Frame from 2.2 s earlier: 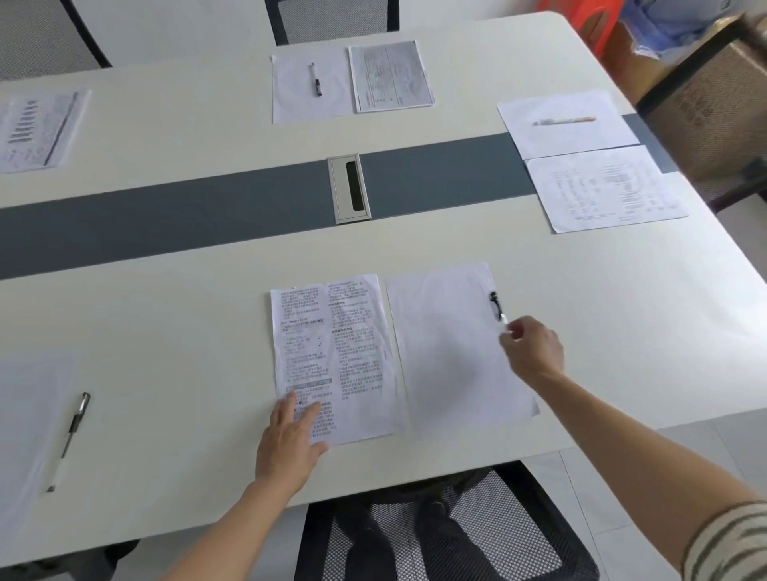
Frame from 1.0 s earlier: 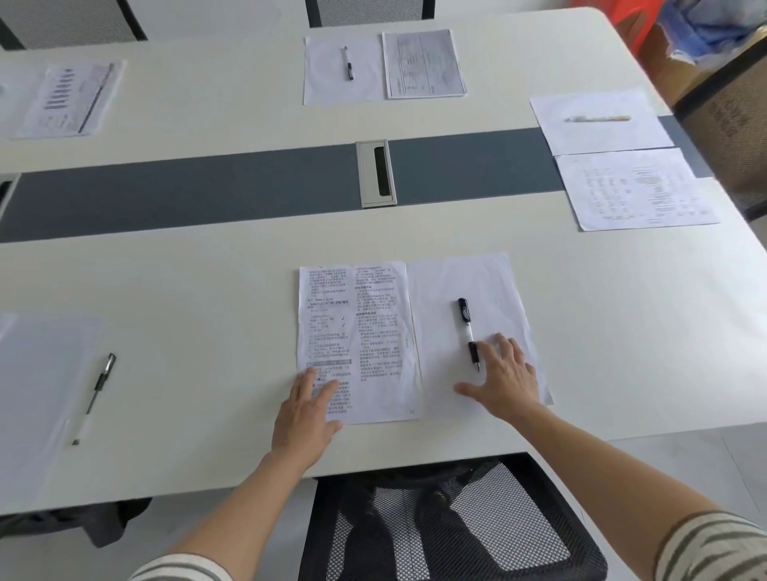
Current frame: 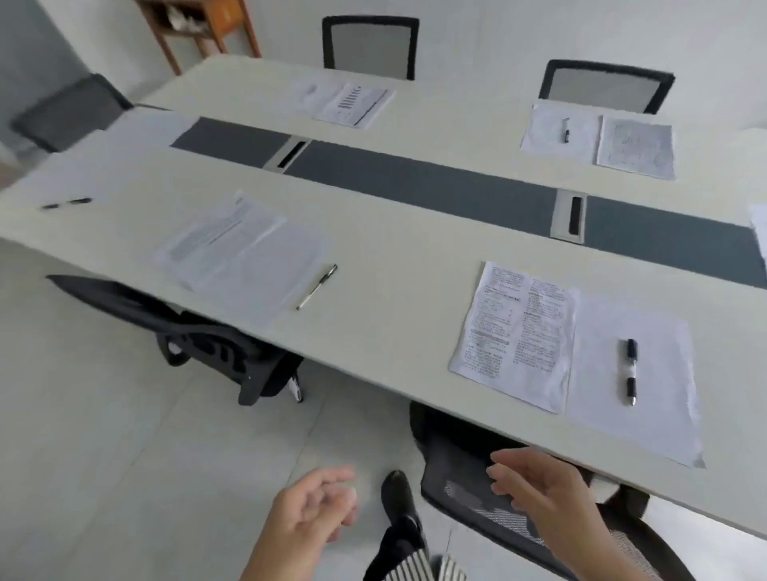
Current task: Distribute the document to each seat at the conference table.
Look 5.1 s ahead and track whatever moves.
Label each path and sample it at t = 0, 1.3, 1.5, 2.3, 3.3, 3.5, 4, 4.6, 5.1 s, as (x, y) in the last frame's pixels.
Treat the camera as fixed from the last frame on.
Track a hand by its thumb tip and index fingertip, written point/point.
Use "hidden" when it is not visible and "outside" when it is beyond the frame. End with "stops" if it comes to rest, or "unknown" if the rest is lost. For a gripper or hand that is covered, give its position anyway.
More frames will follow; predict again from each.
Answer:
document stack with yellow-green logo: (218, 243) (218, 243) (218, 243) (218, 252) (209, 183) (191, 180) (198, 207) (203, 243) (206, 243)
left hand: (354, 504)/(359, 485) outside outside (176, 218)/(174, 217) (136, 170)/(142, 166) (122, 159)/(129, 151) (135, 172)/(139, 167) (149, 255)/(170, 240) (155, 262)/(174, 244)
right hand: (494, 474)/(490, 469) (135, 289)/(132, 285) (115, 241)/(113, 237) (162, 243)/(162, 235) (177, 174)/(193, 172) (177, 167)/(180, 162) (191, 199)/(191, 201) (218, 247)/(242, 241) (221, 278)/(252, 260)

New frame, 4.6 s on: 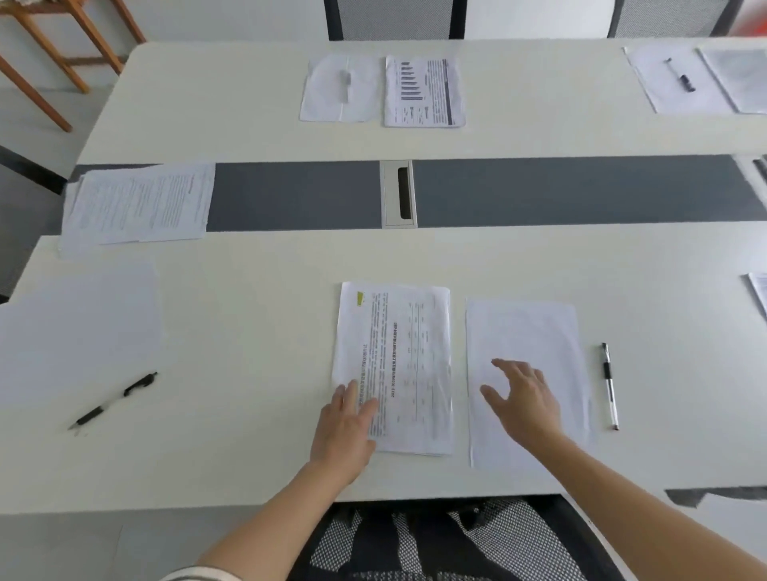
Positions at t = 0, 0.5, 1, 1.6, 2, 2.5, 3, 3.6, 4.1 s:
blank white sheet: (527, 381) (520, 374) (523, 376) (523, 376) (528, 371) (523, 368) stops
clear pen with black cap: (610, 385) (610, 385) (602, 374) (517, 363) (511, 363) stops
left hand: (371, 432)/(375, 392) (383, 437)/(380, 394) (384, 437)/(381, 393) (384, 437)/(382, 391) (383, 443)/(375, 392) (386, 439)/(381, 393) (362, 453)/(365, 448) outside outside
right hand: (483, 384)/(496, 358) (492, 421)/(503, 374) (602, 392)/(605, 387) (519, 388)/(539, 365) (508, 406)/(534, 374) (505, 406)/(532, 375) (498, 433)/(498, 424) outside outside

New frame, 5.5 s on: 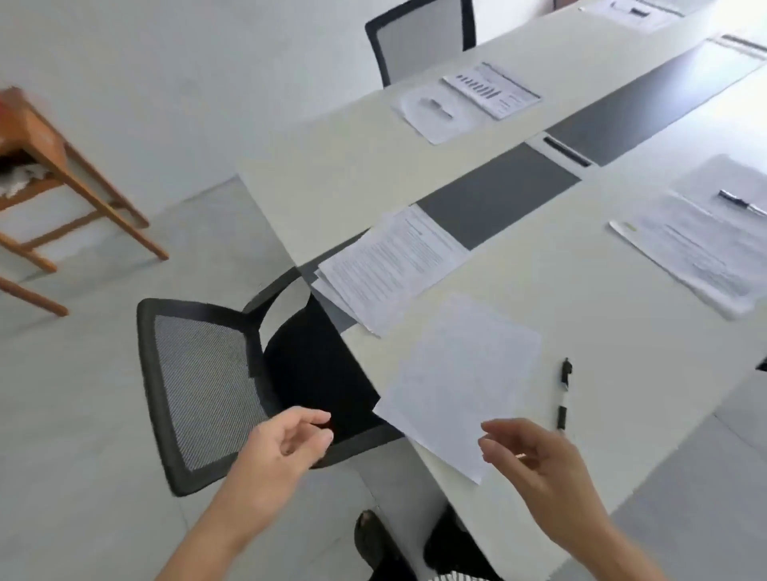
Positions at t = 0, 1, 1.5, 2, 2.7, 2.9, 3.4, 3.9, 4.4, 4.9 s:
plain text document stack: (389, 266) (397, 271) (400, 268) (420, 211) (406, 233) (414, 255) (397, 265) (394, 253) (388, 238) (388, 238)
blank white sheet: (460, 381) (460, 381) (460, 381) (460, 381) (460, 381) (460, 381) (460, 381) (460, 381) (460, 381) (470, 350)
left hand: (332, 436)/(336, 423) (362, 269)/(340, 252) (355, 260)/(352, 260) (346, 226)/(348, 209) (357, 198)/(355, 194) (340, 242)/(340, 227) (345, 282)/(347, 266) (341, 262)/(339, 251) (373, 284)/(380, 267) (404, 359)/(418, 341)
right hand: (483, 448)/(479, 438) (462, 383)/(461, 369) (394, 314)/(398, 312) (417, 226)/(422, 211) (418, 228)/(418, 226) (417, 253)/(427, 261) (415, 280)/(431, 258) (405, 265)/(417, 247) (457, 293)/(478, 280) (445, 369)/(476, 337)

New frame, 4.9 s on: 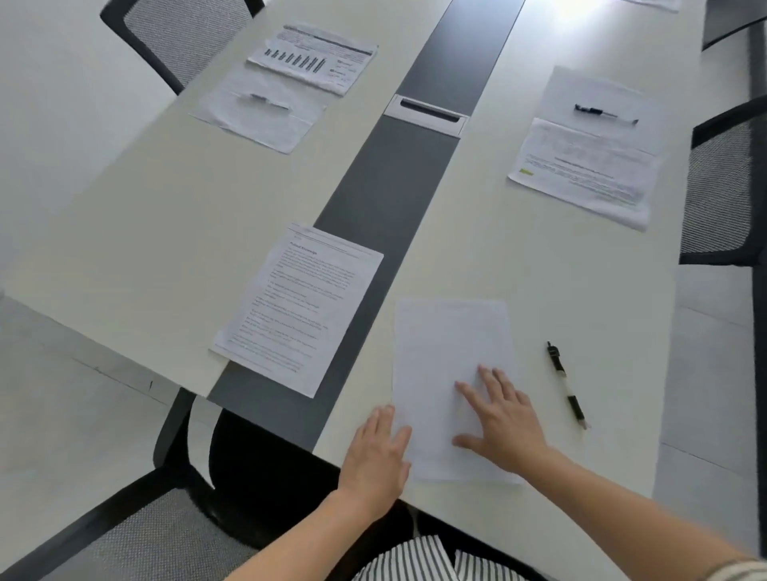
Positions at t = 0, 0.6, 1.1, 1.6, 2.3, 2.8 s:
blank white sheet: (457, 386) (403, 341) stops
black click pen with clear middle: (567, 386) (567, 386) (567, 386) (532, 370) (395, 336) (393, 335)
left hand: (407, 452)/(407, 417) (367, 415)/(358, 382) (369, 427)/(367, 387) (371, 428)/(370, 387) (326, 391)/(303, 355) (323, 389)/(303, 357)
right hand: (451, 432)/(459, 374) (412, 405)/(417, 350) (423, 401)/(428, 353) (525, 370)/(532, 365) (394, 334)/(410, 318) (384, 346)/(398, 318)

